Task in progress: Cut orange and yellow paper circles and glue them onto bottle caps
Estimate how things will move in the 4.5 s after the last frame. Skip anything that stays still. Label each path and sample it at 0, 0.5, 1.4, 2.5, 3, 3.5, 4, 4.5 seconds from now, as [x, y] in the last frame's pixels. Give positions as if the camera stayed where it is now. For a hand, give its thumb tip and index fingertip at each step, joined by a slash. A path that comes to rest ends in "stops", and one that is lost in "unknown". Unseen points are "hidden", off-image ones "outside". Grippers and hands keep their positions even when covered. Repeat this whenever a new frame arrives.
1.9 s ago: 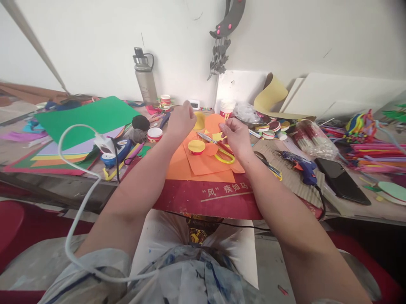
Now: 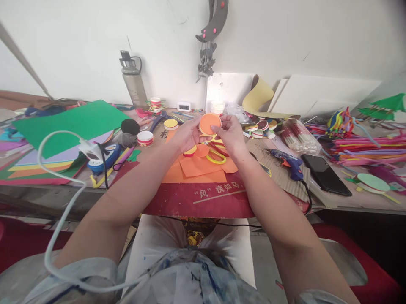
orange paper circle: [210, 124] [211, 123] [213, 127] [212, 130] [209, 125] [202, 120] [206, 121] hidden
orange paper circle: [202, 151] [202, 151] [202, 151] [202, 151] [202, 151] [205, 143] [208, 125] hidden
white-rimmed cap with yellow base: [204, 127] [206, 124] [210, 122] [185, 134] hidden hidden hidden hidden
left hand: [205, 107]/[212, 117] [208, 109]/[211, 118] [215, 123]/[210, 115] [182, 122]/[179, 129] [208, 127]/[206, 127] [203, 121]/[198, 122] [208, 124]/[200, 119] [212, 114]/[210, 124]
right hand: [206, 124]/[219, 120] [211, 127]/[214, 117] [222, 111]/[209, 124] [212, 131]/[213, 126] [207, 130]/[210, 128] [206, 145]/[208, 143] [208, 115]/[212, 127] [217, 126]/[211, 127]

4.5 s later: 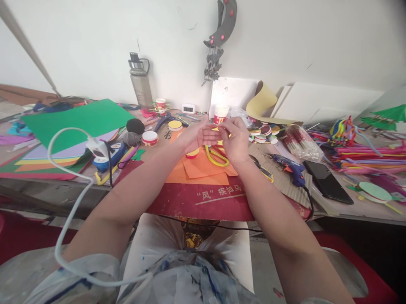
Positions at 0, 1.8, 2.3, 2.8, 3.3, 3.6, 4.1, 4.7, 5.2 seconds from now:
blue hot glue gun: [293, 168] [292, 164] [313, 148] [226, 118] [221, 119] [222, 123] [225, 123] [222, 125] [221, 126]
left hand: [218, 116]/[214, 127] [205, 128]/[206, 122] [205, 128]/[203, 124] [204, 125]/[205, 122] [205, 127]/[207, 122] [203, 125]/[206, 120] [205, 124]/[208, 119] stops
right hand: [221, 128]/[216, 129] [291, 172]/[294, 174] [294, 158]/[306, 151] [224, 133]/[225, 122] [221, 135]/[222, 119] [221, 137]/[223, 122] [223, 137]/[226, 122] [222, 138]/[223, 124] [221, 139]/[223, 125]

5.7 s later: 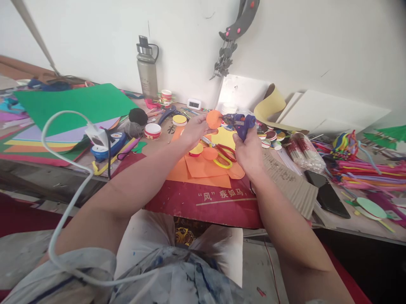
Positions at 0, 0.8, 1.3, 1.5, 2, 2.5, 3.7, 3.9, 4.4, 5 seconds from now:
left hand: [216, 122]/[219, 117] [217, 126]/[218, 119] [215, 118]/[213, 112] [215, 118]/[214, 113] [221, 125]/[222, 118] [219, 126]/[222, 118] [221, 122]/[221, 117] [222, 126]/[224, 119] stops
right hand: [234, 135]/[239, 123] [234, 136]/[239, 123] [231, 138]/[235, 125] [228, 139]/[232, 126] [229, 137]/[233, 124] [235, 135]/[240, 123] [227, 139]/[231, 127] [229, 137]/[234, 126] [236, 134]/[241, 125] [228, 139]/[231, 124]

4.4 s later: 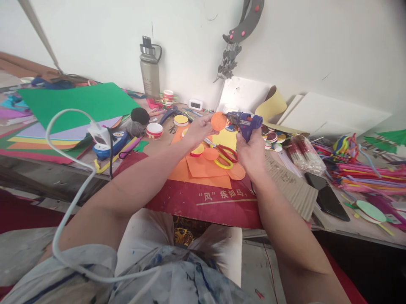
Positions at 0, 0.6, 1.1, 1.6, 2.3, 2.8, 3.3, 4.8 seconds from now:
orange paper circle: [218, 122] [217, 121] [217, 121] [217, 118] [215, 116] [213, 112] [216, 117] [210, 115]
blue hot glue gun: [246, 122] [237, 126] [241, 125] [245, 123] [242, 125] [238, 128] [236, 127] [304, 168]
left hand: [219, 127]/[224, 118] [220, 127]/[226, 118] [223, 125]/[224, 119] [218, 122]/[221, 116] [218, 119]/[220, 116] [216, 116]/[218, 112] [220, 122]/[221, 119] [211, 119]/[210, 115]
right hand: [237, 135]/[243, 126] [229, 139]/[233, 125] [232, 137]/[236, 126] [236, 136]/[241, 125] [234, 137]/[238, 126] [230, 139]/[234, 127] [229, 139]/[232, 127] [292, 171]/[297, 174]

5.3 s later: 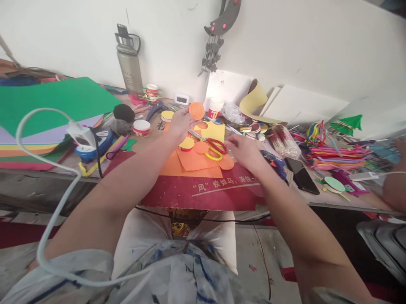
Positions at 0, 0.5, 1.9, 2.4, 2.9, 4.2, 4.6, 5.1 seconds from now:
orange paper circle: [197, 111] [198, 111] [212, 120] [214, 121] [213, 126] stops
orange paper circle: [201, 148] [206, 135] [214, 120] [215, 122] [214, 126] stops
left hand: [198, 113]/[199, 108] [200, 114]/[200, 110] [215, 124]/[214, 120] [219, 126]/[215, 123] [220, 129]/[213, 129] [220, 124]/[209, 127] [217, 121]/[207, 126] [223, 128]/[210, 131]
right hand: [225, 142]/[226, 147] [206, 132]/[214, 135] [218, 117]/[224, 125] [215, 120]/[219, 126] [215, 118]/[220, 128] [215, 120]/[219, 131] [212, 123]/[219, 135] [215, 120]/[217, 130]

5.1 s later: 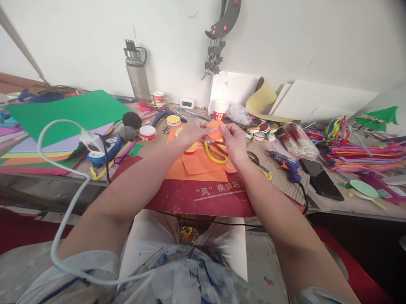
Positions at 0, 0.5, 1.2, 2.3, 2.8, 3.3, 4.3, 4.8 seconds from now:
orange paper circle: [215, 129] [212, 129] [183, 134] [185, 135] [198, 121] [216, 130] [200, 119] [191, 119]
orange paper circle: [215, 129] [212, 129] [183, 134] [185, 135] [198, 121] [216, 130] [200, 119] [191, 119]
white-rimmed cap with yellow base: [179, 132] [179, 132] [179, 132] [184, 137] [202, 122] [221, 132] [204, 121] [192, 121]
left hand: [226, 129]/[213, 133] [221, 122]/[211, 129] [184, 124]/[184, 121] [183, 133]/[182, 130] [194, 118]/[193, 112] [215, 128]/[213, 128] [196, 123]/[197, 114] [189, 121]/[189, 113]
right hand: [218, 122]/[221, 132] [215, 124]/[222, 134] [214, 132]/[215, 133] [212, 136]/[213, 135] [210, 131]/[214, 132] [212, 126]/[217, 133] [218, 127]/[221, 128] [221, 132]/[220, 129]

